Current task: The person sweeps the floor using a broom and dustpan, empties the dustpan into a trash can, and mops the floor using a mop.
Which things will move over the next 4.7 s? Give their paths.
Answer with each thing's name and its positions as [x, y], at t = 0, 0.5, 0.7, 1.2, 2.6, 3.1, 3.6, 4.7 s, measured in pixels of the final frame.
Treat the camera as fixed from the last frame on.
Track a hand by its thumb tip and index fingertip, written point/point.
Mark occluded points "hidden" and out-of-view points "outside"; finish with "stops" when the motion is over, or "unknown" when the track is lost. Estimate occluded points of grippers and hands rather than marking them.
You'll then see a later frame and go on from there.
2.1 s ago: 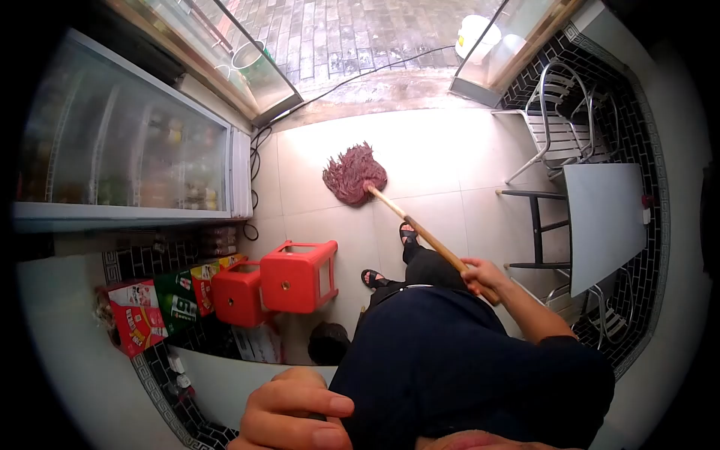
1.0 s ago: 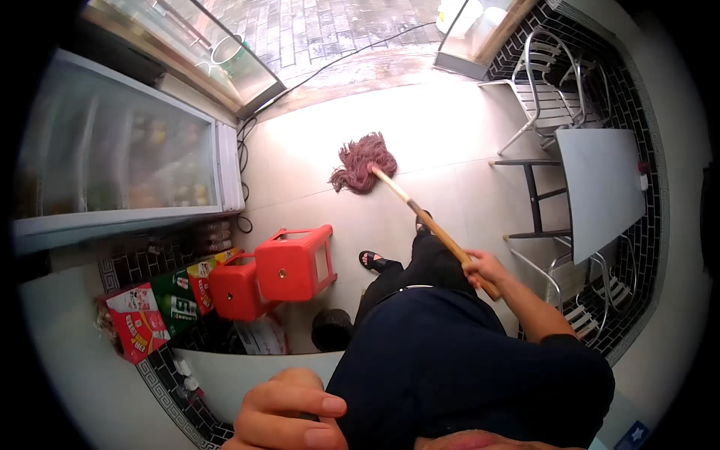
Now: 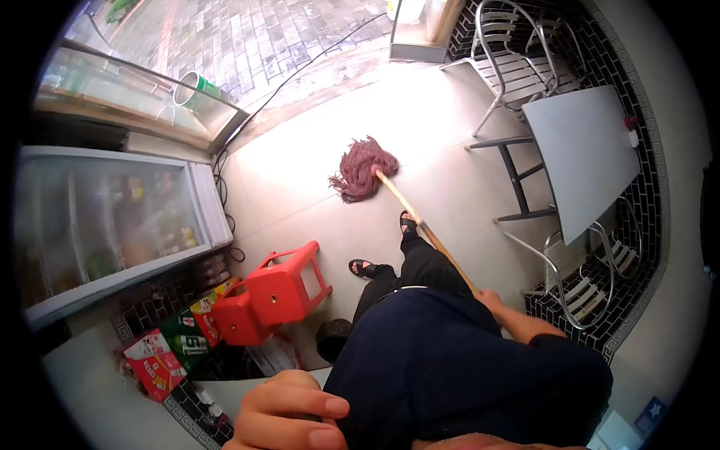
red string mop with wooden handle: [417, 220] [404, 155] [440, 214] [423, 158] [467, 109] [500, 121] [450, 123] [469, 235]
right hand: [471, 292]/[476, 299] [454, 221]/[457, 234] [485, 287]/[488, 299] [453, 227]/[458, 246] [488, 183]/[490, 199] [498, 169]/[495, 181] [444, 192]/[451, 198] [492, 351]/[495, 352]

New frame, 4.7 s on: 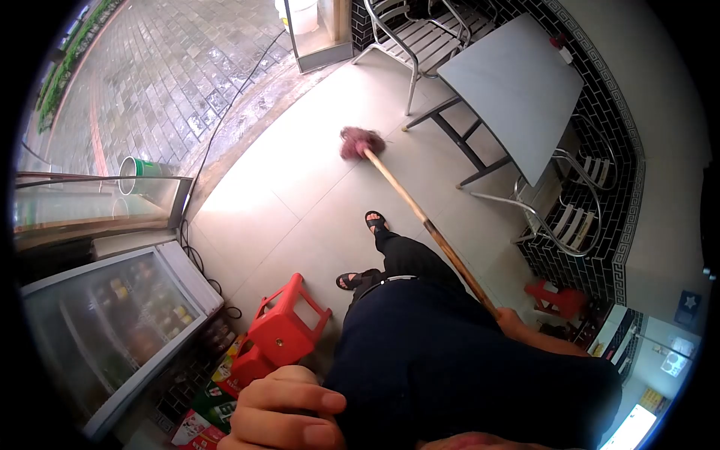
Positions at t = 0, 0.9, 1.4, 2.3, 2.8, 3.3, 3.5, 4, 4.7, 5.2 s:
red string mop with wooden handle: [424, 220] [346, 81] [419, 157] [397, 69] [386, 123] [334, 188] [306, 182] [256, 248] [363, 148] [330, 180]
left hand: [352, 445]/outside outside [487, 420]/outside [416, 113]/[406, 34] [364, 285]/[322, 245] outside outside [237, 444]/outside [278, 438]/outside outside
right hand: [490, 321]/[494, 321] [426, 173]/[432, 174] [461, 251]/[466, 255] [379, 108]/[382, 111] [343, 177]/[344, 183] [328, 264]/[331, 271] [316, 259]/[319, 263] [307, 304]/[310, 302] [381, 215]/[387, 218] [376, 251]/[378, 254]

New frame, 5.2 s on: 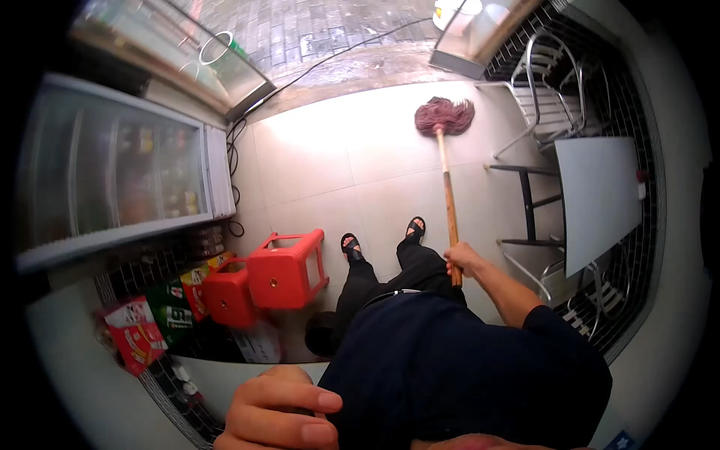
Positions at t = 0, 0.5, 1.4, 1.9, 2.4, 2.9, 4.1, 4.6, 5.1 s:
red string mop with wooden handle: [446, 171] [284, 188] [387, 193] [504, 168] [423, 162] [282, 214] [504, 231] [497, 251] [498, 294]
left hand: outside outside/[137, 446] outside [611, 408]/[630, 310] outside [138, 442]/[112, 420] unknown
right hand: [446, 254]/[447, 258] [336, 253]/[340, 255] [411, 278]/[419, 281] [484, 226]/[485, 232] [435, 247]/[436, 249] [345, 273]/[353, 271] [478, 286]/[478, 295] [464, 321]/[462, 328] [452, 355]/[449, 358]

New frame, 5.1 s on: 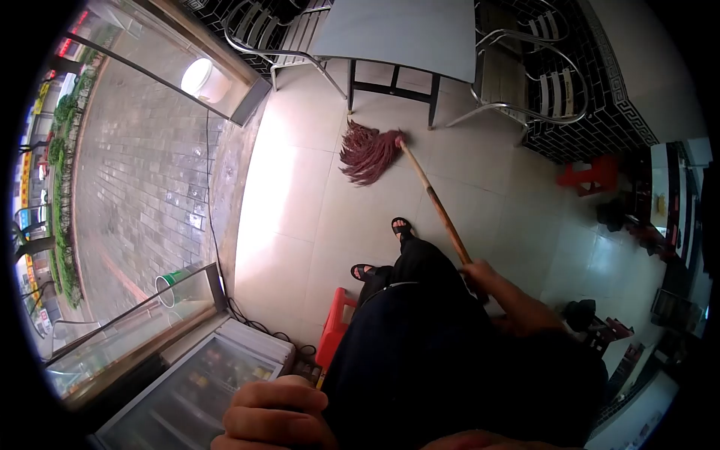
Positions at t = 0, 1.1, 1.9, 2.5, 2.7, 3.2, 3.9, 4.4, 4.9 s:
red string mop with wooden handle: [429, 188] [418, 163] [382, 282] [535, 257] [556, 247] [538, 271] [514, 263] [593, 265] [620, 286]
left hand: outside [250, 429]/[241, 396] outside unknown
right hand: [462, 274]/[465, 276] [410, 240]/[415, 250] [424, 339]/[427, 343] [519, 308]/[521, 314] [534, 299]/[535, 307] [522, 349]/[519, 350] [521, 334]/[517, 334] [576, 324]/[572, 324] [600, 317]/[598, 320]

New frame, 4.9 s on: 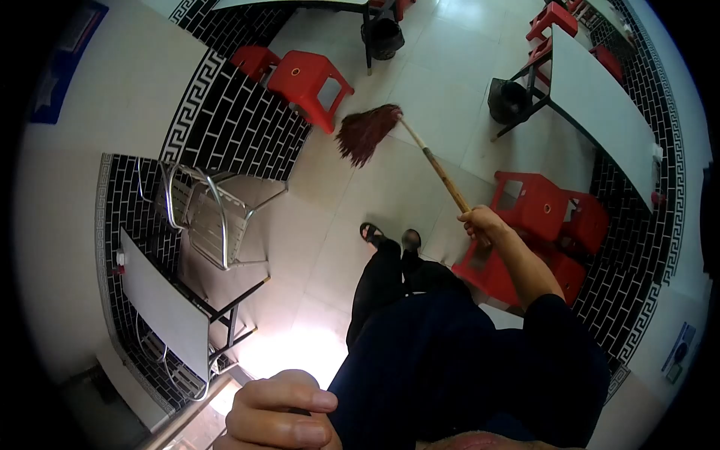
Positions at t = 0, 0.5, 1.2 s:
red string mop with wooden handle: [425, 150] [450, 158] [385, 44]
left hand: outside [97, 146]/[74, 77] outside
right hand: [461, 218]/[465, 221] [479, 241]/[478, 241] [440, 92]/[444, 87]

